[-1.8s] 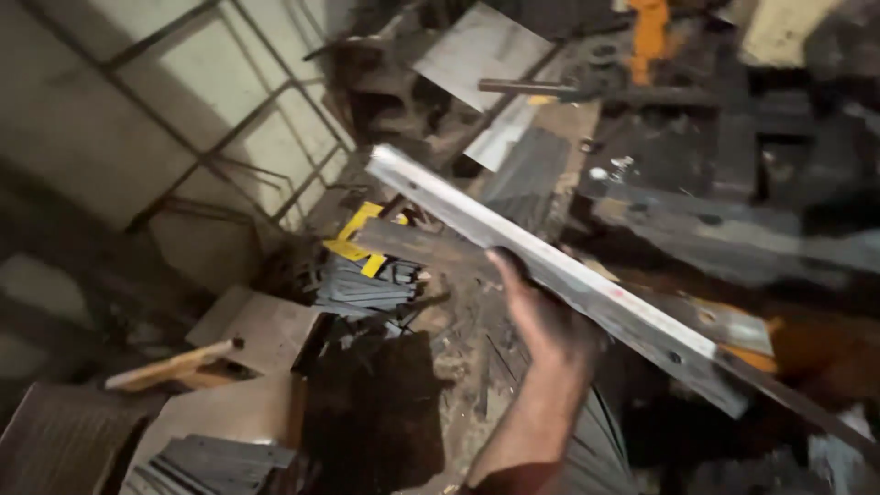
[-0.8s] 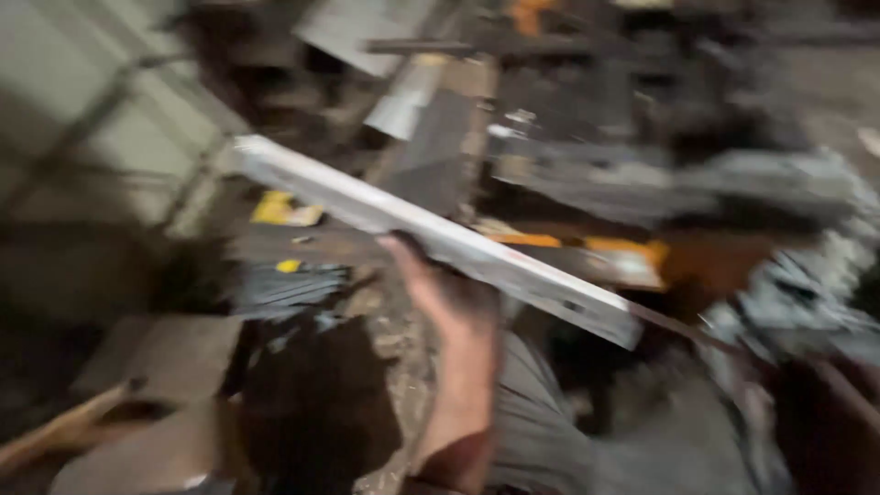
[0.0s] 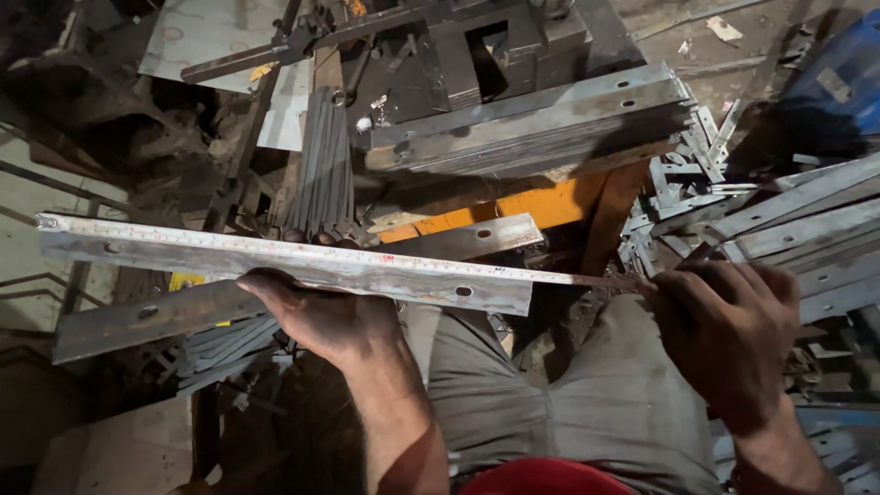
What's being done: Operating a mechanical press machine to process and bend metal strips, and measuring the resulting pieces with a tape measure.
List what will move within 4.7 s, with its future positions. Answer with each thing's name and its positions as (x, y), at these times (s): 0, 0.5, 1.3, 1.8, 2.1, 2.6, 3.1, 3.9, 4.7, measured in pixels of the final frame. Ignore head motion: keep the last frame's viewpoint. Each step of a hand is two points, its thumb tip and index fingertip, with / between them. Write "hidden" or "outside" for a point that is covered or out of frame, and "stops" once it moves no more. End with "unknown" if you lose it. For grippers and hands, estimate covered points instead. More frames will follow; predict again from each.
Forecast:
orange tape measure: (385, 260) (388, 261) (392, 265) (594, 266) (616, 129) (547, 83) (543, 93) (543, 93) hidden
flat metal strip with end holes: (289, 269) (292, 269) (295, 271) (293, 268) (248, 275) (74, 269) (294, 95) (270, 36) (253, 103)
flat metal strip with three holes: (303, 282) (306, 279) (308, 285) (301, 295) (258, 306) (79, 284) (287, 100) (258, 40) (245, 107)
left hand: (240, 293)/(259, 231) (243, 290)/(265, 242) (246, 291)/(268, 230) (268, 304)/(292, 256) (238, 306)/(265, 268) (109, 252)/(167, 244) (292, 75)/(312, 101) (222, 35)/(285, 32) (213, 59)/(279, 60)
right hand: (641, 289)/(664, 281) (642, 294)/(669, 283) (638, 294)/(664, 285) (571, 275)/(565, 267) (585, 126)/(604, 107) (512, 93)/(534, 65) (370, 212)/(380, 178) (353, 189)/(372, 160) outside

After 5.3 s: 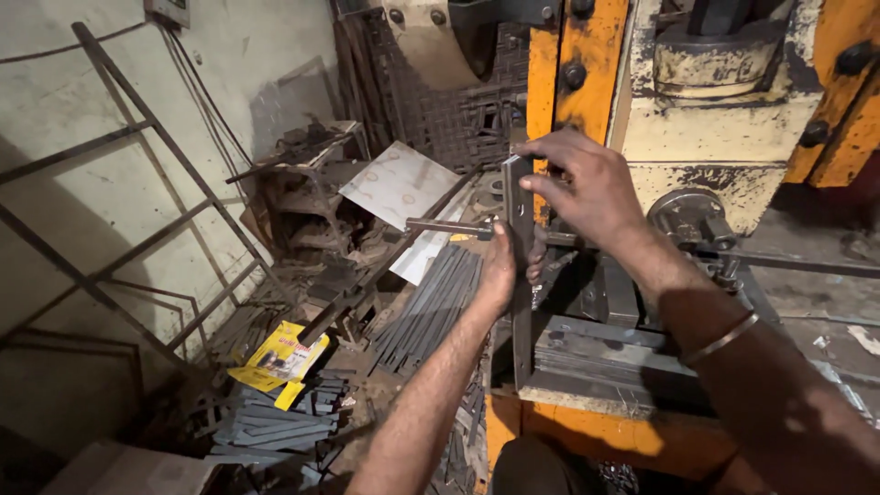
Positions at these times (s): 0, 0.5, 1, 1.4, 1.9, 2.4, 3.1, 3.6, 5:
flat metal strip with end holes: (523, 268) (530, 262) (533, 262) (532, 265) (530, 262) (529, 266) (527, 272) (530, 252) (575, 387)
flat metal strip with three holes: (514, 268) (523, 262) (524, 262) (522, 265) (513, 259) (522, 266) (520, 272) (524, 254) (534, 376)
left hand: (495, 222)/(540, 239) (510, 224)/(539, 241) (512, 226)/(541, 235) (512, 225)/(544, 229) (507, 219)/(526, 225) (510, 226)/(536, 243) (503, 225)/(542, 232) (542, 271)/(542, 256) (506, 368)/(552, 353)
right hand: (520, 188)/(524, 153) (518, 195)/(540, 153) (525, 195)/(543, 153) (523, 194)/(542, 158) (524, 194)/(543, 154) (523, 195)/(546, 150) (513, 201)/(530, 158) (528, 211)/(554, 156) (677, 473)/(701, 470)

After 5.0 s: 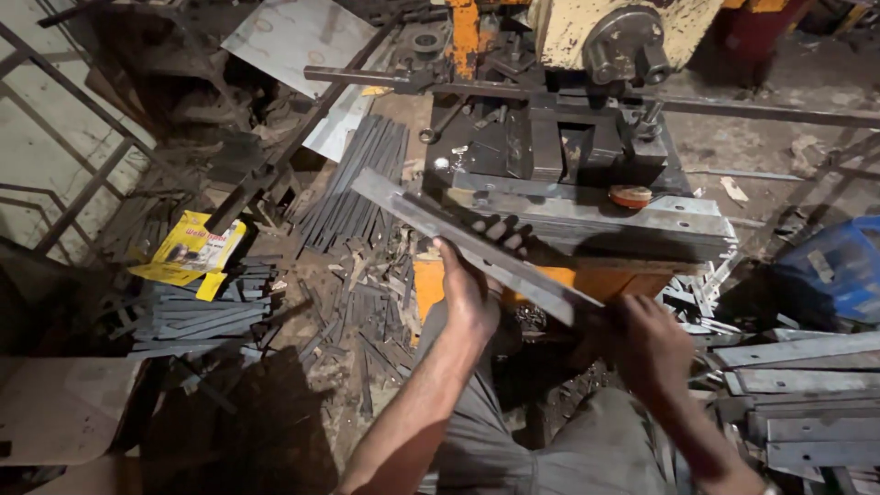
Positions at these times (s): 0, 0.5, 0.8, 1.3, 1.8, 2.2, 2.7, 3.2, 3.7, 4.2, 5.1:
flat metal strip with end holes: (506, 254) (642, 255) (669, 243) (656, 244) (660, 204) (612, 175) (615, 122) (613, 100) (591, 102) stops
flat metal strip with three holes: (465, 247) (467, 262) (470, 268) (472, 268) (469, 227) (471, 183) (481, 153) (484, 147) (484, 151) (500, 152) (502, 151)
left hand: (435, 242)/(483, 223) (410, 235)/(466, 217) (411, 246)/(475, 227) (413, 242)/(475, 229) (473, 195)/(484, 199) (470, 141)/(473, 150) (483, 113)/(488, 117) (480, 109)/(482, 111) (476, 116)/(479, 116) (482, 114)/(490, 102) (481, 111)/(489, 99)
right hand: (596, 321)/(617, 315) (714, 366)/(755, 332) (724, 354)/(759, 359) (711, 357)/(736, 355) (752, 279)/(794, 245) (722, 217)/(737, 175) (717, 143)/(734, 129) (733, 100)/(742, 83) (709, 121)/(718, 101) (690, 119)/(698, 105) (695, 117)/(711, 100)

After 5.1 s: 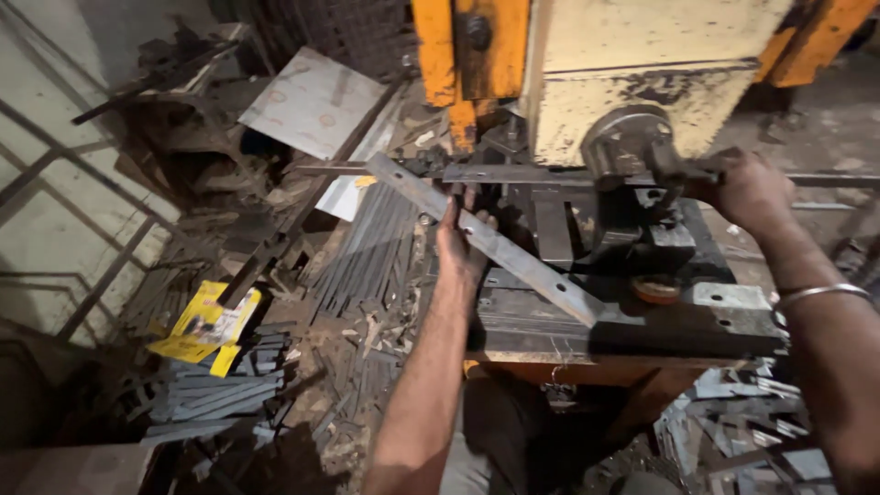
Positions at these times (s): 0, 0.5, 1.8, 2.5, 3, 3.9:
flat metal strip with end holes: (571, 176) (567, 176) (567, 175) (564, 177) (565, 174) (553, 181)
right hand: (689, 189)/(706, 168) (676, 184)/(695, 170) (675, 186)/(695, 169) (672, 189)/(689, 166) (681, 188)/(687, 180) (663, 188)/(670, 171)

